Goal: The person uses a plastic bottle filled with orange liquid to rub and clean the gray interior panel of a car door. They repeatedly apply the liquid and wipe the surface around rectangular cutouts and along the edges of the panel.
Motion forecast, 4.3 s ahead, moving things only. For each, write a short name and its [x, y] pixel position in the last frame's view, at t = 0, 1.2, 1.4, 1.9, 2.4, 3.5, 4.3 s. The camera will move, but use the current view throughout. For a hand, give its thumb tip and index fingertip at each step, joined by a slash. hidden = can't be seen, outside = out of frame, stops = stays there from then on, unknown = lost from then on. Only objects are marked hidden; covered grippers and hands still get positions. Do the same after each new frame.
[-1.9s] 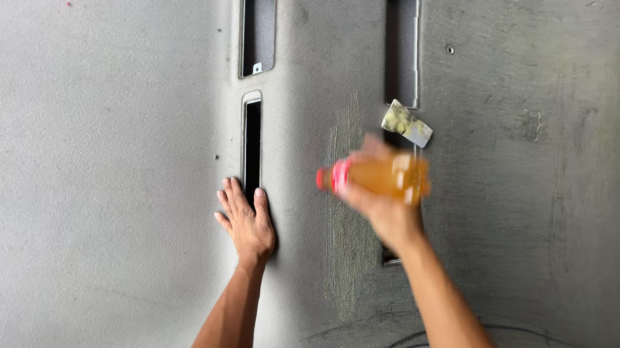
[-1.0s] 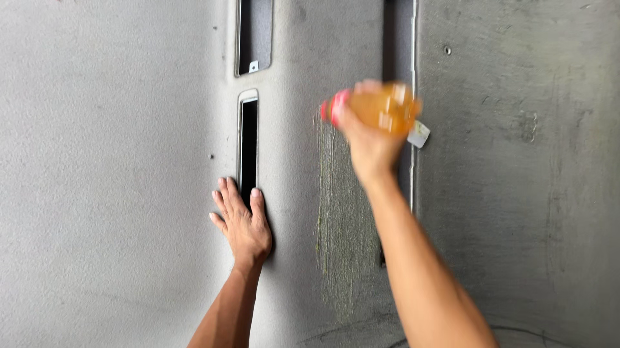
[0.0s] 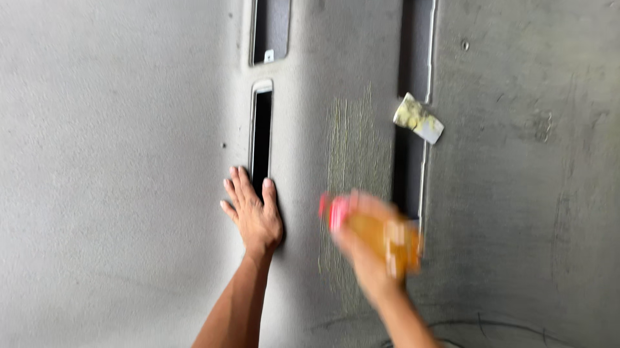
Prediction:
plastic bottle of orange liquid with red cap and label: [374, 230] outside outside [400, 318] [424, 283] [425, 320] [461, 319]
left hand: [267, 183]/[238, 169] [269, 183]/[240, 170] [269, 183]/[241, 171] [269, 184]/[241, 171] [271, 185]/[241, 174] [262, 166]/[233, 158] [261, 171]/[231, 164]
right hand: [340, 231]/[356, 201] [348, 323]/[363, 302] [346, 325]/[368, 301] [366, 306]/[389, 284] [392, 273]/[413, 257] [393, 312]/[417, 299] [425, 314]/[434, 311]

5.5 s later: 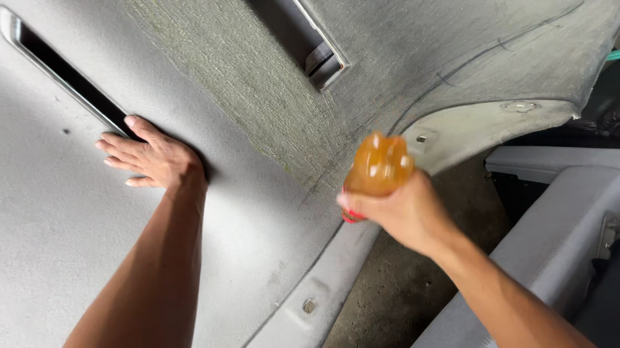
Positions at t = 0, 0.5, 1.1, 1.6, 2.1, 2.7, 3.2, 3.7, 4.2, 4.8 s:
plastic bottle of orange liquid with red cap and label: [374, 176] [383, 122] [393, 96] [394, 96] [431, 91] [423, 104] [360, 138] [446, 103] [463, 111] [387, 113]
right hand: [343, 198]/[355, 180] [364, 143]/[379, 127] [371, 116]/[388, 110] [373, 117]/[390, 106] [408, 109]/[428, 106] [398, 123]/[421, 115] [343, 157]/[357, 151] [419, 123]/[439, 123] [435, 131]/[450, 135] [366, 134]/[382, 130]

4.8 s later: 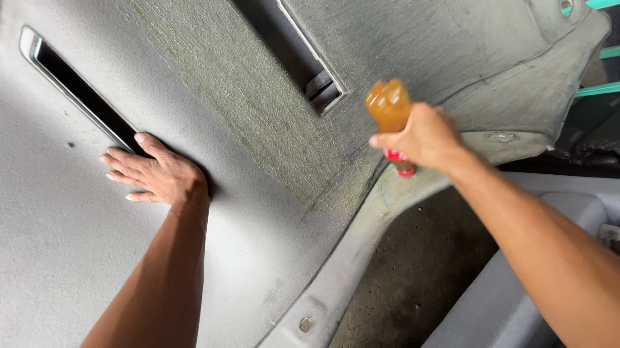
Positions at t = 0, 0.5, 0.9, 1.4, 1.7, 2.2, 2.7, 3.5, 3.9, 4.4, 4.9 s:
plastic bottle of orange liquid with red cap and label: [393, 126] [361, 169] [359, 163] [389, 188] [389, 161] [384, 184] [285, 125] [220, 23] [347, 221] [302, 162] [222, 32]
left hand: [142, 135]/[108, 151] [146, 134]/[112, 147] [141, 132]/[107, 147] [141, 130]/[107, 145] [142, 131]/[107, 146] [159, 160]/[118, 134] [162, 159]/[129, 130] [146, 155]/[103, 129] [148, 162]/[104, 134] [141, 163]/[97, 132] [144, 163]/[98, 133]
right hand: [374, 145]/[389, 141] [340, 190]/[363, 184] [338, 184]/[361, 178] [359, 193]/[374, 170] [357, 177]/[374, 158] [364, 214]/[368, 184] [271, 127]/[287, 78] [178, 58]/outside [296, 203]/[299, 168] [267, 177]/[269, 122] [186, 63]/[186, 15]

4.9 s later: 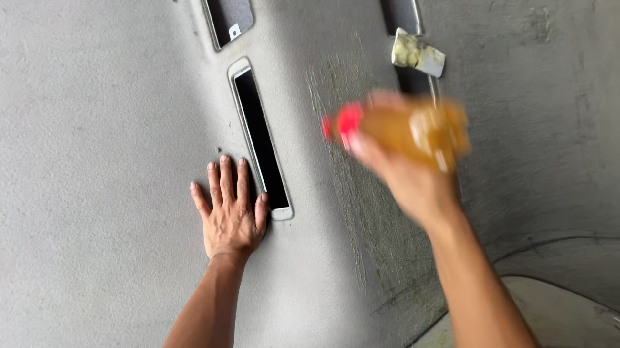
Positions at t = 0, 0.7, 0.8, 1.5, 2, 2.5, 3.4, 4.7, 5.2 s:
plastic bottle of orange liquid with red cap and label: [399, 130] [408, 194] [394, 148] [379, 48] [413, 157] [430, 265] [458, 327] outside [389, 203]
left hand: [262, 196]/[241, 161] [261, 196]/[238, 162] [260, 195]/[238, 162] [265, 196]/[242, 162] [264, 193]/[242, 160] [262, 188]/[240, 156] [259, 184]/[236, 153] [266, 179]/[241, 149] [262, 177]/[233, 144]
right hand: [362, 144]/[373, 110] [364, 197]/[374, 162] [353, 155]/[357, 124] [335, 58]/[364, 23] [375, 163]/[385, 128] [385, 248]/[397, 211] [420, 329]/[436, 289] [387, 339]/[408, 303] [344, 227]/[363, 178]

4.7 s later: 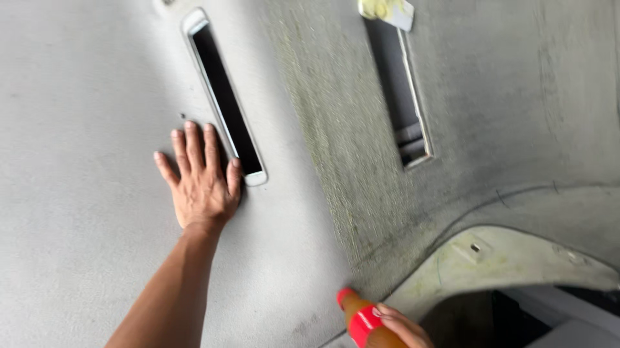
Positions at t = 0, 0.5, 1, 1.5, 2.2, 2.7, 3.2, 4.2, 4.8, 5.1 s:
plastic bottle of orange liquid with red cap and label: [376, 331] [359, 186] [315, 78] [315, 178] [227, 205] [201, 193] [181, 119] outside [155, 11] [193, 129]
left hand: [235, 160]/[206, 127] [230, 158]/[196, 122] [156, 163]/[142, 119] [177, 122]/[178, 106] outside [132, 140]/[115, 98] [132, 132]/[114, 87] [125, 132]/[109, 89] [119, 126]/[102, 80] [121, 131]/[101, 87]
right hand: [359, 316]/[379, 282] [313, 212]/[334, 159] [274, 116]/[298, 68] [281, 195]/[293, 146] [193, 198]/[191, 154] [206, 190]/[174, 147] [183, 139]/[161, 94] [154, 28]/outside [172, 85]/[171, 36] [195, 132]/[172, 107]

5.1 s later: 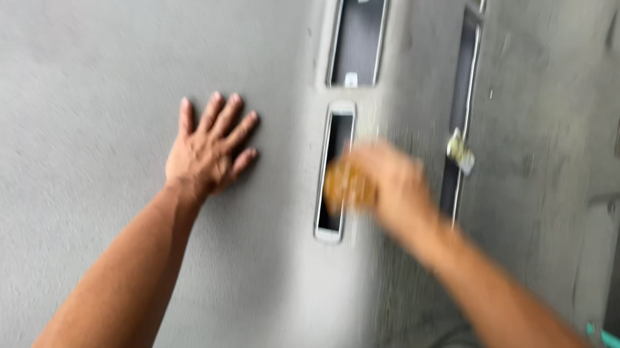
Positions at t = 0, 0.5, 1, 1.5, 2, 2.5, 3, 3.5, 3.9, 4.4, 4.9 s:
plastic bottle of orange liquid with red cap and label: [351, 184] [440, 117] [473, 152] [468, 141] [457, 200] [449, 279] [445, 298] [451, 250] [451, 244] [457, 248] [458, 246]
left hand: [257, 155]/[257, 117] [257, 154]/[258, 117] [256, 156]/[257, 118] [258, 151]/[257, 114] [259, 149]/[258, 110] [262, 146]/[260, 106] [264, 143]/[262, 104] [318, 241]/[305, 227] [344, 241]/[334, 233] [104, 104]/[81, 80] [111, 165]/[89, 104]
right hand: [349, 186]/[344, 164] [402, 125]/[428, 101] [442, 155]/[460, 137] [432, 148]/[452, 129] [425, 203]/[440, 181] [412, 261]/[431, 237] [412, 275]/[432, 253] [415, 237]/[442, 215] [416, 235]/[444, 213] [420, 234]/[448, 212] [422, 233]/[448, 213]

